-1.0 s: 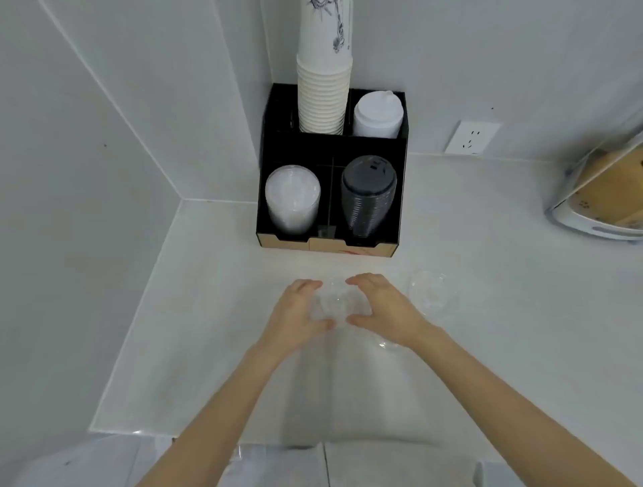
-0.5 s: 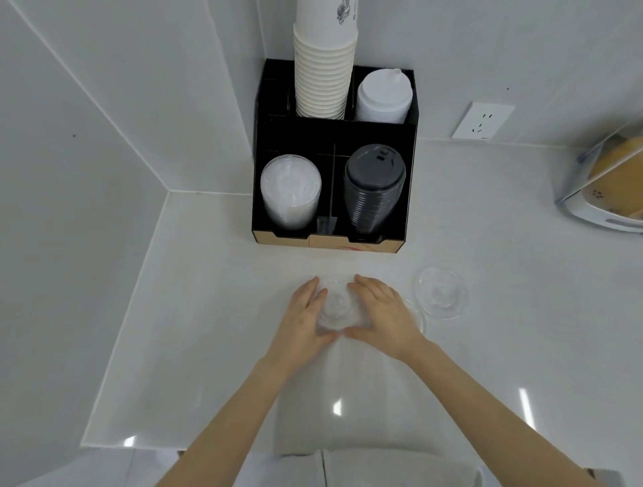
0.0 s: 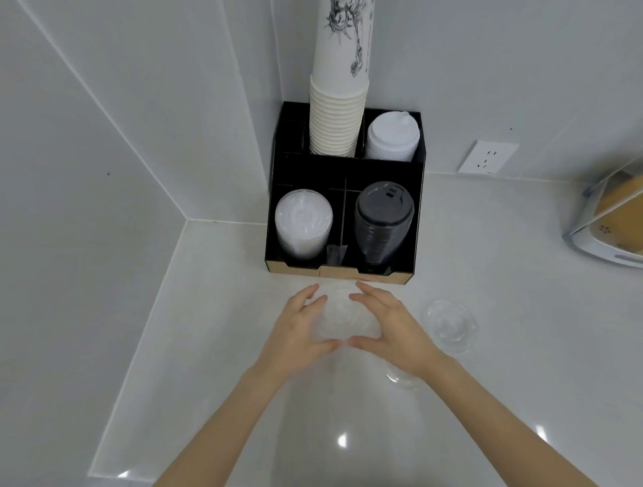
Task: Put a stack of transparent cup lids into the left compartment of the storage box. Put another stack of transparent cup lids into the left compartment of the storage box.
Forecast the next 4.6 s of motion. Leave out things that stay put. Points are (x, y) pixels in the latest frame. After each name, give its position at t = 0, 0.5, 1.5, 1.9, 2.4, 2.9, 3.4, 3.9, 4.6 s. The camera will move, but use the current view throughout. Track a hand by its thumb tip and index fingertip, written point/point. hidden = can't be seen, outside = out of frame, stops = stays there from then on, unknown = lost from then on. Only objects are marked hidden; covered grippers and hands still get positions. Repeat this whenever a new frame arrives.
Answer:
stack of transparent cup lids: (342, 315) (302, 233) (304, 217) stops
stack of transparent cup lids: (404, 365) (404, 365) (404, 365) (404, 365) (404, 365) (404, 354) (403, 361) (402, 362) (356, 300)
left hand: (342, 339)/(325, 291) (306, 262)/(286, 218) (307, 239)/(294, 201) (305, 242)/(293, 203) (355, 280)/(351, 249) (400, 357)/(392, 316) (407, 389)/(390, 335) (408, 388)/(388, 338) (359, 334)/(339, 278)
right hand: (343, 338)/(347, 291) (302, 261)/(312, 213) (306, 240)/(318, 201) (306, 237)/(319, 194) (371, 276)/(365, 254) (420, 361)/(422, 327) (418, 389)/(417, 339) (412, 391)/(410, 338) (364, 330)/(364, 276)

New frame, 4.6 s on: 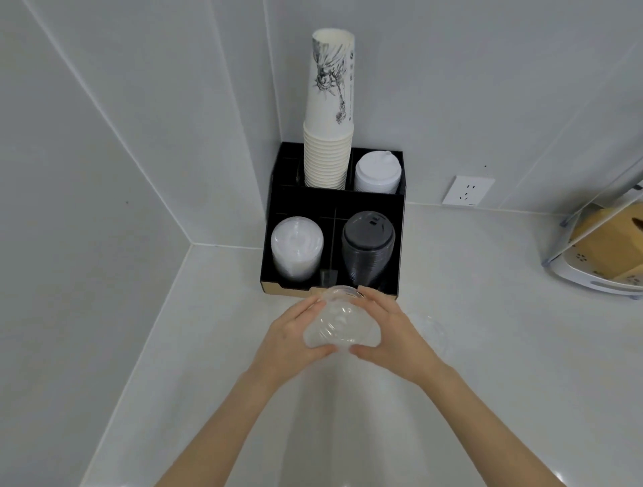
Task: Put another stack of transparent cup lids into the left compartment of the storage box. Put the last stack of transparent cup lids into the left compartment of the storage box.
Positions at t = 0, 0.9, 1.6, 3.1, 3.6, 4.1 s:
stack of transparent cup lids: (342, 318) (296, 238) stops
stack of transparent cup lids: (429, 337) (429, 337) (429, 337) (421, 337) (416, 330) (373, 317)
left hand: (341, 348)/(325, 298) (294, 262)/(278, 223) (295, 260)/(279, 225) (415, 362)/(408, 326) (407, 353)/(402, 318) (367, 343)/(364, 303)
right hand: (348, 347)/(348, 296) (304, 260)/(307, 235) (301, 261)/(308, 234) (424, 368)/(431, 329) (421, 361)/(425, 323) (378, 348)/(382, 305)

